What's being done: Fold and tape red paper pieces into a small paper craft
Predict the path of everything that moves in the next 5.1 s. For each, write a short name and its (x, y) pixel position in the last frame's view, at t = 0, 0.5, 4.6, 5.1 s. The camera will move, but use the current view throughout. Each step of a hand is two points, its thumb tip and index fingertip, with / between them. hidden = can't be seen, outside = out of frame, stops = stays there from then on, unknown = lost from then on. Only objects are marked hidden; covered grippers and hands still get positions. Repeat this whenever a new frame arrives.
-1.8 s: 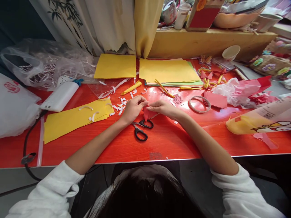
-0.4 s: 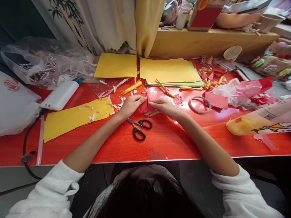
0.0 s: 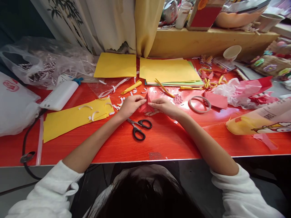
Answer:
plastic juice cup with red straw: (266, 119) (266, 119) hidden (179, 171)
left hand: (147, 101)/(146, 104) (148, 100)/(146, 105) (144, 96)/(140, 103) (145, 95)/(140, 103)

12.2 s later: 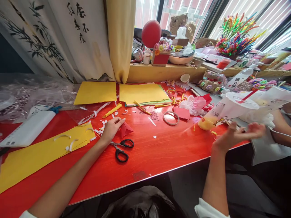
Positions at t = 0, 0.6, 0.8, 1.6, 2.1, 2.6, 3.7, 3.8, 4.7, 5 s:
small folded red paper craft: (125, 129) (121, 126) (124, 126) (128, 123) (126, 122) (128, 123) stops
left hand: (126, 119)/(123, 125) (124, 117)/(123, 124) (124, 117)/(125, 122) (126, 120)/(127, 116) (124, 118)/(123, 117) (126, 120)/(128, 118) (127, 122)/(128, 120) stops
right hand: (230, 124)/(258, 122) (121, 121)/(123, 125) (124, 123)/(128, 127) (128, 119)/(129, 120) (130, 123)/(131, 123) (131, 123)/(128, 120) (131, 122)/(129, 121) (132, 122)/(128, 120) (130, 120)/(129, 125) (131, 121)/(129, 123)

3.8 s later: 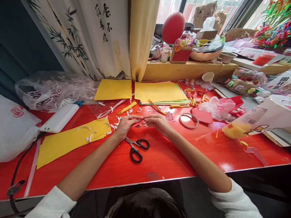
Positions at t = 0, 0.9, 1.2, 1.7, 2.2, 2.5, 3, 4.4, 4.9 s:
left hand: (141, 120)/(143, 118) (143, 119)/(141, 119) (144, 119)/(143, 119) (142, 119)/(142, 118) (143, 120)/(143, 119) (144, 120)/(143, 119) (143, 119)/(144, 118) (147, 122)/(147, 121) (148, 123)/(148, 124)
right hand: (146, 120)/(143, 118) (145, 118)/(143, 123) (145, 119)/(144, 122) (146, 115)/(144, 124) (145, 118)/(145, 125) (144, 120)/(145, 125) (146, 113)/(147, 122) (148, 114)/(145, 115) (149, 114)/(147, 115)

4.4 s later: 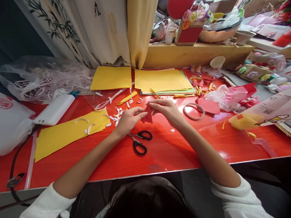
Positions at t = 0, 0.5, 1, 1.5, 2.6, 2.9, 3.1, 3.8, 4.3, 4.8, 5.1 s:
left hand: (149, 113)/(149, 112) (149, 114)/(149, 115) (150, 114)/(150, 116) (149, 114)/(149, 115) (147, 113)/(149, 115) (147, 114)/(149, 116) stops
right hand: (150, 104)/(146, 105) (151, 104)/(148, 106) (150, 104)/(147, 107) (151, 104)/(148, 106) (148, 104)/(149, 109) (148, 105)/(151, 111) (149, 105)/(151, 112) (148, 107)/(149, 111) (149, 106)/(150, 111) (145, 107)/(150, 114) (148, 105)/(154, 113)

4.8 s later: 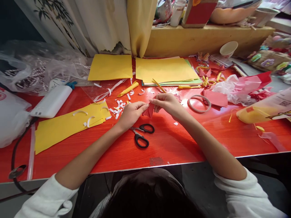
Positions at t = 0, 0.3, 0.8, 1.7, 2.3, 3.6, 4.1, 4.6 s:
small folded red paper craft: (150, 110) (151, 108) (152, 106) (152, 107) (151, 107) (158, 121) (157, 119) (159, 117)
right hand: (148, 99)/(152, 106) (151, 96)/(157, 105) (155, 92)/(157, 103) (154, 91)/(156, 101) (150, 101)/(152, 107) (148, 114)/(151, 120) (146, 111)/(151, 118) (149, 109)/(156, 118)

